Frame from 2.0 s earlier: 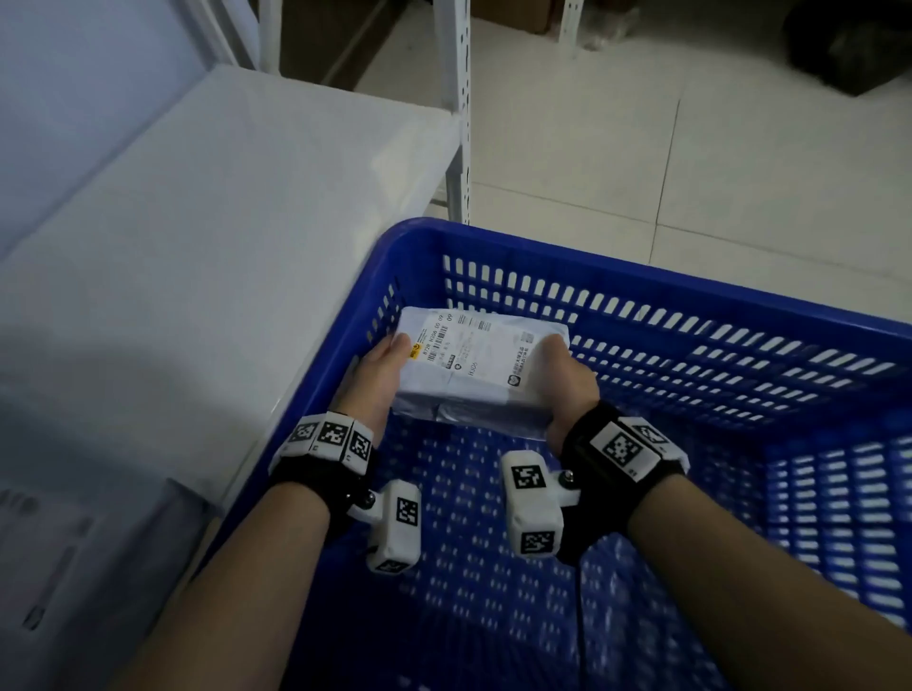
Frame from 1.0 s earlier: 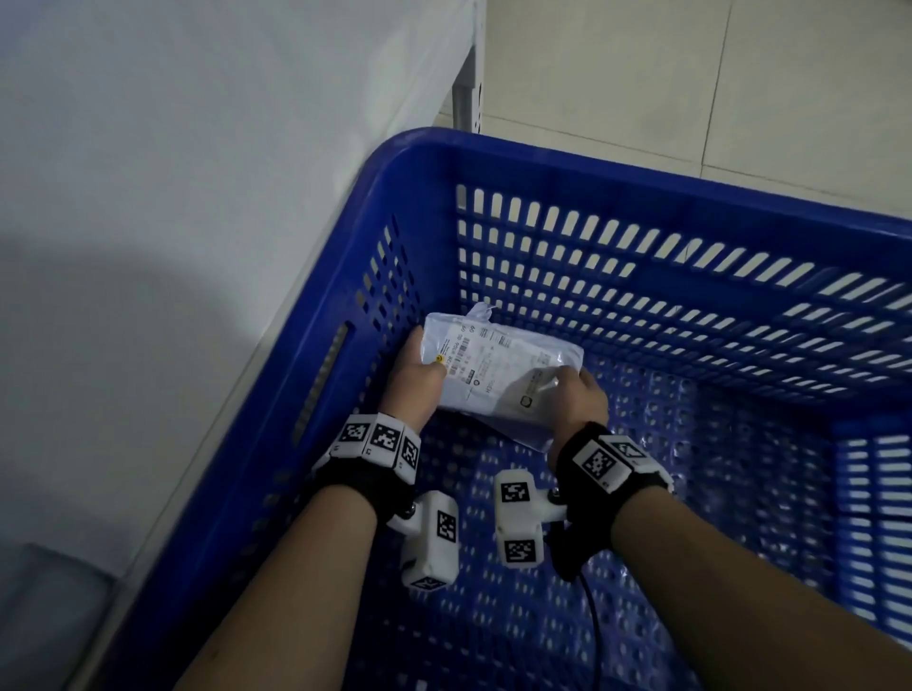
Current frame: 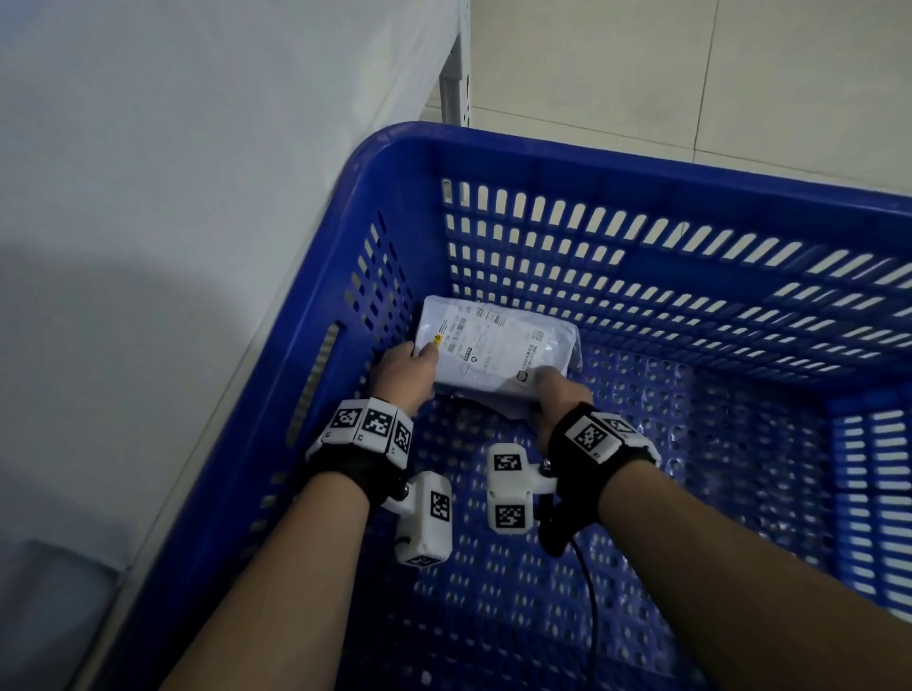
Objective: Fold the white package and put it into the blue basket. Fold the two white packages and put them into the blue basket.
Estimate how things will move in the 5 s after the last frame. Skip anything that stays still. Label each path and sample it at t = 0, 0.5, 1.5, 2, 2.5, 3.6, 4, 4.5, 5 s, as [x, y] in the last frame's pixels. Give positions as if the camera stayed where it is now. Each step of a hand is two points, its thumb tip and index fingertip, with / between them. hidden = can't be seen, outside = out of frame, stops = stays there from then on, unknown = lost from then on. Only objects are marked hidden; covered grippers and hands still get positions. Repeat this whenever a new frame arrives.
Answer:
small white package with shipping label: [497, 352] [500, 336] [448, 362] stops
left hand: [442, 340]/[437, 361] [433, 346]/[443, 340] outside/[403, 94] unknown
right hand: [526, 367]/[528, 388] [528, 365]/[532, 375] [632, 233]/[642, 142] unknown

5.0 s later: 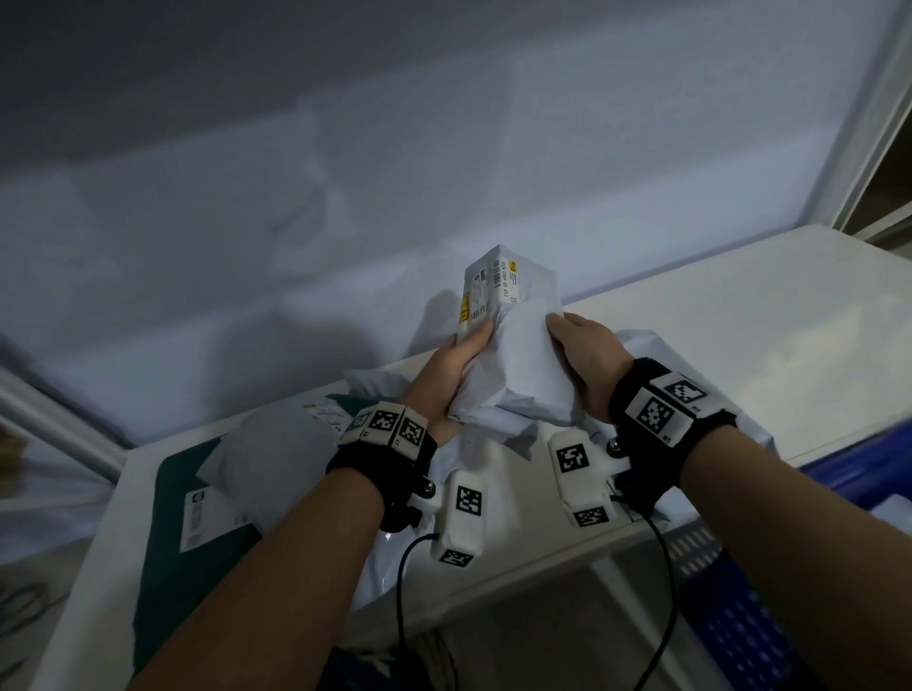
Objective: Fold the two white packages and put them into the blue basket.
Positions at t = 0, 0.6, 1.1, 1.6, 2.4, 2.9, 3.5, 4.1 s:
long white package with handwritten number: [510, 345] [519, 358] [513, 368] [509, 372] [517, 413] [509, 432] [522, 414] [511, 391]
left hand: [498, 323]/[515, 329] [484, 340]/[510, 364] [516, 365]/[506, 353] [509, 421]/[479, 352] [521, 404]/[491, 349] [494, 376]/[482, 340] [537, 396]/[512, 341] [482, 330]/[488, 313]
right hand: [547, 319]/[531, 330] [522, 320]/[525, 336] [508, 375]/[523, 346] [510, 401]/[511, 330] [486, 295]/[501, 257] [466, 361]/[474, 353] [526, 335]/[512, 320] [523, 333]/[533, 307]

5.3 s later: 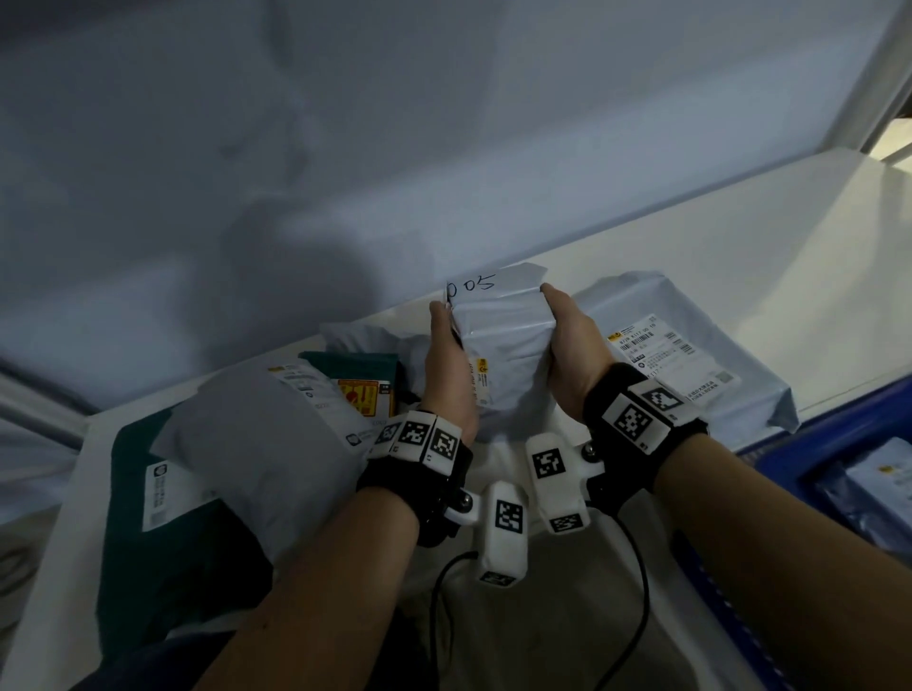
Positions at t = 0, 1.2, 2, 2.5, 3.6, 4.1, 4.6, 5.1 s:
long white package with handwritten number: [500, 349] [499, 355] [521, 350] [525, 373] [544, 391] [538, 410] [522, 403] [527, 400]
left hand: [444, 296]/[491, 307] [453, 362]/[477, 367] [491, 329]/[498, 334] [529, 336]/[521, 348] [505, 370]/[499, 375] [498, 375]/[484, 370] [568, 396]/[565, 348] [541, 391]/[519, 347]
right hand: [530, 288]/[492, 299] [531, 362]/[515, 367] [579, 302]/[552, 345] [574, 327]/[554, 369] [583, 343]/[603, 360] [587, 381]/[613, 395] [578, 354]/[575, 333] [547, 375]/[546, 377]

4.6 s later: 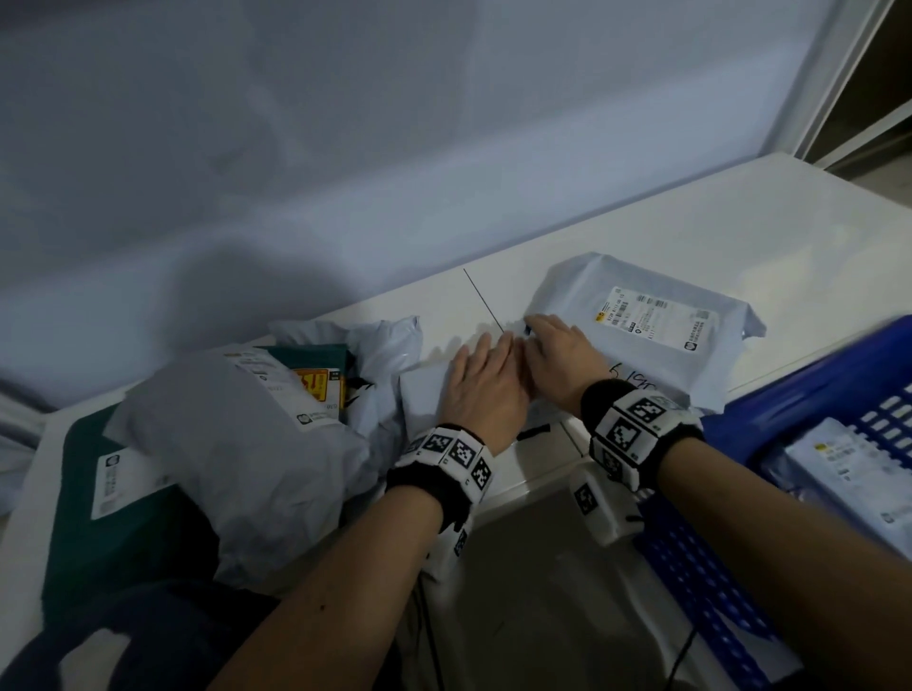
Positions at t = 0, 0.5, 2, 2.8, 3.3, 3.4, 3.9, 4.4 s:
long white package with handwritten number: [477, 388] [482, 384] [495, 396] [508, 409] [515, 387] [515, 385] [519, 387] [516, 380]
left hand: [519, 380]/[517, 335] [492, 373]/[475, 334] [432, 375]/[415, 374] [449, 407]/[448, 412] [456, 373]/[452, 355] [455, 373]/[441, 354] [474, 398]/[438, 359] [479, 394]/[463, 364]
right hand: [528, 339]/[527, 320] [499, 359]/[501, 363] [554, 355]/[544, 354] [571, 360]/[583, 380] [577, 352]/[581, 360] [570, 363]/[580, 357] [567, 380]/[590, 352] [564, 366]/[565, 342]

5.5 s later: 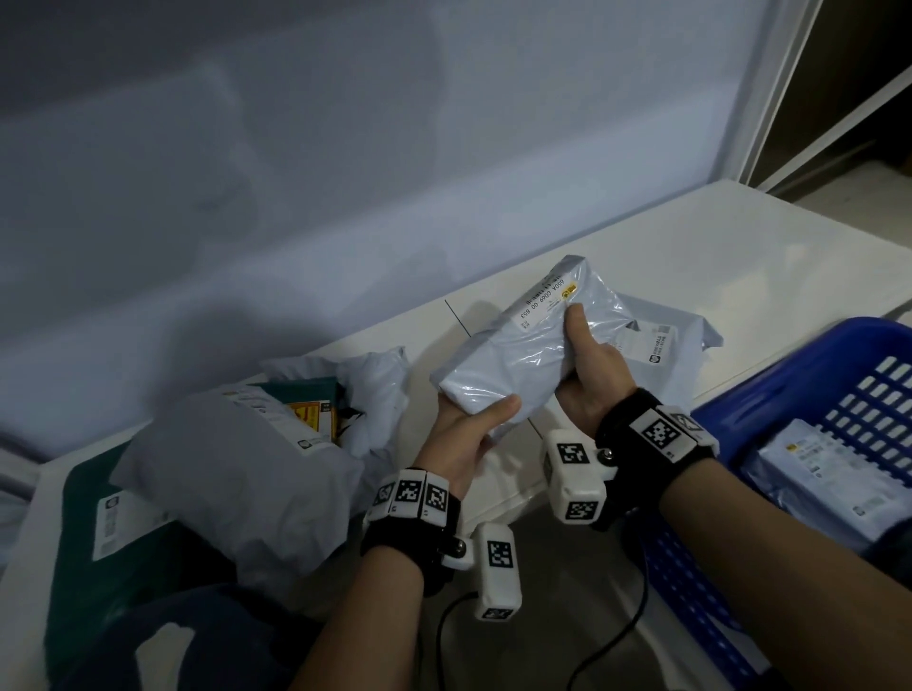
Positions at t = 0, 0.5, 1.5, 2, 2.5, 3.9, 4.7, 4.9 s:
long white package with handwritten number: [529, 343] [498, 362] [482, 380] [489, 375] [490, 377] [499, 301] [527, 340] [527, 360]
left hand: [520, 403]/[491, 363] [480, 352]/[431, 327] [470, 322]/[457, 311] [429, 330]/[474, 337] [448, 385]/[467, 390] [466, 298]/[511, 306] [486, 371]/[482, 344] [478, 381]/[476, 353]
right hand: [565, 307]/[544, 315] [487, 340]/[499, 309] [484, 302]/[483, 267] [526, 321]/[489, 341] [523, 378]/[500, 386] [517, 336]/[524, 313] [541, 321]/[554, 318] [568, 314]/[586, 306]

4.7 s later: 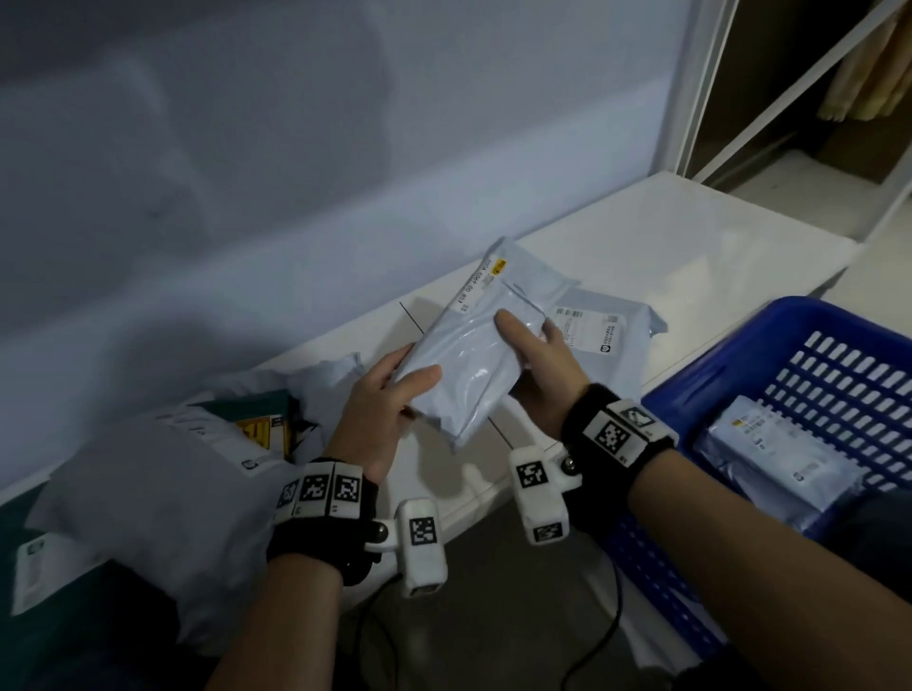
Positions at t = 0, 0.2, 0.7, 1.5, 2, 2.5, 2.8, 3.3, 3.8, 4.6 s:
long white package with handwritten number: [479, 339] [480, 359] [462, 348] [604, 172] [874, 171] [891, 258] [854, 337] [875, 410] [800, 461] [750, 491]
left hand: [439, 373]/[434, 345] [431, 383]/[429, 355] [388, 351]/[380, 352] [492, 125]/[519, 147] [772, 134]/[781, 148] [809, 216]/[815, 230] [788, 293]/[792, 307] [820, 364]/[811, 376] [764, 412]/[759, 420] [676, 432]/[646, 432]
right hand: [491, 318]/[505, 315] [517, 310]/[536, 301] [529, 313]/[531, 318] [720, 60]/[679, 150] outside outside outside/[911, 353] outside [864, 476]/[836, 491] [816, 505]/[811, 512]

